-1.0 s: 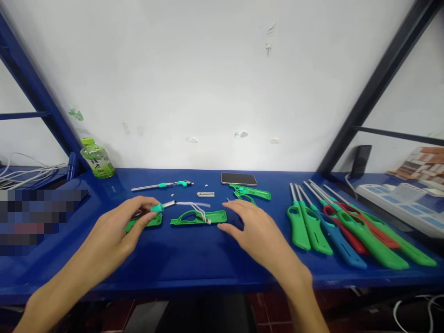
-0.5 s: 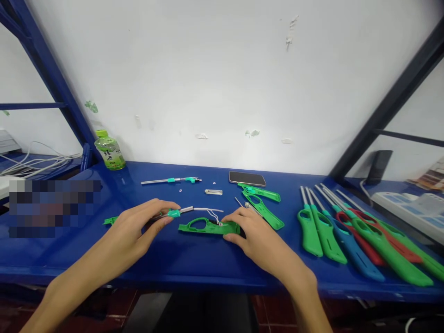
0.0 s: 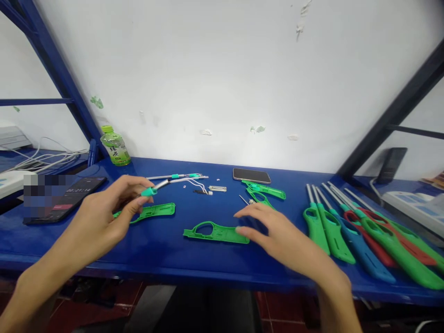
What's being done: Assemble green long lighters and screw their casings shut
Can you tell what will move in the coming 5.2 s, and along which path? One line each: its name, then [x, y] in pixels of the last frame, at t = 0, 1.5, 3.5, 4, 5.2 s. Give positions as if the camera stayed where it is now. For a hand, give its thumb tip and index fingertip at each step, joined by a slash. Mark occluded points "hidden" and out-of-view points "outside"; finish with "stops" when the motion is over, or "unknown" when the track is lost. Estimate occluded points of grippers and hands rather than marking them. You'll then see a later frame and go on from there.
metal lighter nozzle with teal collar and white wires: [148, 192] [161, 214] [171, 221] [177, 227] [184, 227]
green lighter casing half: [218, 234] [214, 208] stops
green lighter casing half: [265, 191] [265, 188] [226, 246] stops
left hand: [149, 198]/[149, 188] [160, 222]/[168, 207] [174, 226]/[175, 221] [184, 230]/[187, 230] [191, 228]/[197, 229]
right hand: [240, 226]/[236, 217] [265, 193]/[265, 187] [232, 232]/[228, 237] [237, 260]/[230, 241] [238, 259]/[232, 242]

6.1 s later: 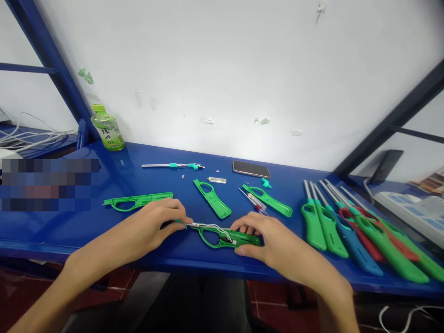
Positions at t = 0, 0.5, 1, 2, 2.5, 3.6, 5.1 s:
left hand: [187, 222]/[191, 229] [185, 222]/[191, 231] [189, 223]/[192, 230] [206, 227]/[212, 222] [210, 226]/[213, 229] [209, 223]/[210, 230] [207, 229]/[214, 230]
right hand: [237, 250]/[230, 234] [236, 249]/[230, 233] [233, 246]/[236, 241] [233, 240]/[234, 249] stops

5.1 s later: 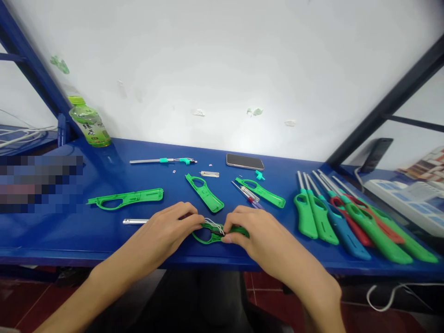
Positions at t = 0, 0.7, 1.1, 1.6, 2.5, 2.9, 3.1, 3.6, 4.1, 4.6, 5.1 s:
left hand: [198, 224]/[206, 225] [197, 219]/[198, 227] [192, 216]/[193, 222] [199, 220]/[199, 223] [197, 225]/[200, 227] [199, 226]/[204, 226] [198, 225]/[203, 228] [195, 223]/[201, 228] [187, 224]/[200, 227] [194, 223]/[200, 226] [183, 220]/[188, 222]

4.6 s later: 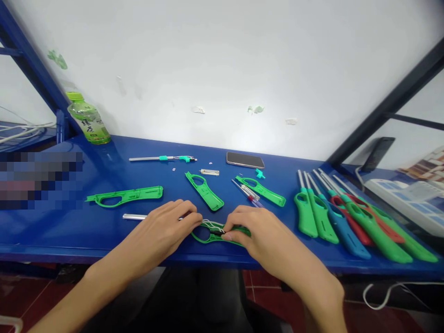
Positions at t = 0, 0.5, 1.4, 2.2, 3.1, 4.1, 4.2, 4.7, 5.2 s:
small teal plastic trigger: [259, 173] [259, 173] [259, 173] [259, 173] [252, 178] [202, 227] [204, 228] [206, 228] [208, 229]
left hand: [193, 221]/[200, 224] [182, 218]/[187, 220] [181, 218]/[185, 222] [251, 170]/[249, 163] [244, 174]/[247, 175] [189, 220]/[199, 223] [191, 221]/[200, 223] [187, 221]/[205, 223] [187, 222]/[205, 223]

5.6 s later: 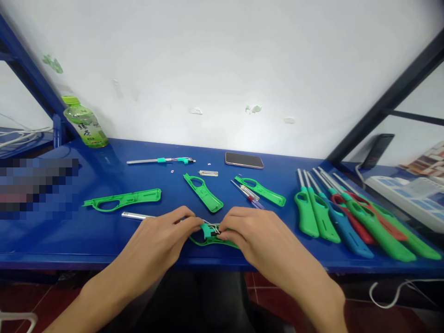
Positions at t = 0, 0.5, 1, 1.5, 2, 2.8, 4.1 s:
left hand: [190, 224]/[204, 225] [187, 218]/[204, 222] [182, 217]/[204, 218] [180, 216]/[203, 216] [184, 218]/[205, 218] stops
right hand: [221, 231]/[220, 242] [220, 237]/[219, 244] [221, 231]/[221, 240] [222, 228]/[220, 237] [223, 229]/[221, 236] [224, 227]/[223, 239] [218, 219]/[222, 227]

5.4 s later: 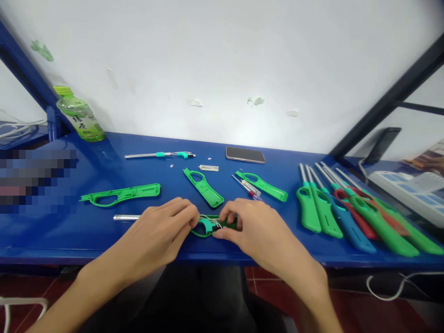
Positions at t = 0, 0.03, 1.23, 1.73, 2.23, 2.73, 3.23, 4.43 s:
left hand: [189, 218]/[191, 228] [189, 218]/[191, 228] [194, 213]/[197, 216] [188, 213]/[204, 212] [183, 213]/[203, 212] [181, 214]/[204, 214] [194, 219]/[207, 217] [204, 221]/[208, 213]
right hand: [216, 231]/[221, 226] [217, 232]/[221, 226] [218, 223]/[221, 225] [216, 223]/[220, 224] [216, 224]/[218, 226] [216, 222]/[219, 226] [223, 221]/[219, 226] [218, 219]/[221, 225]

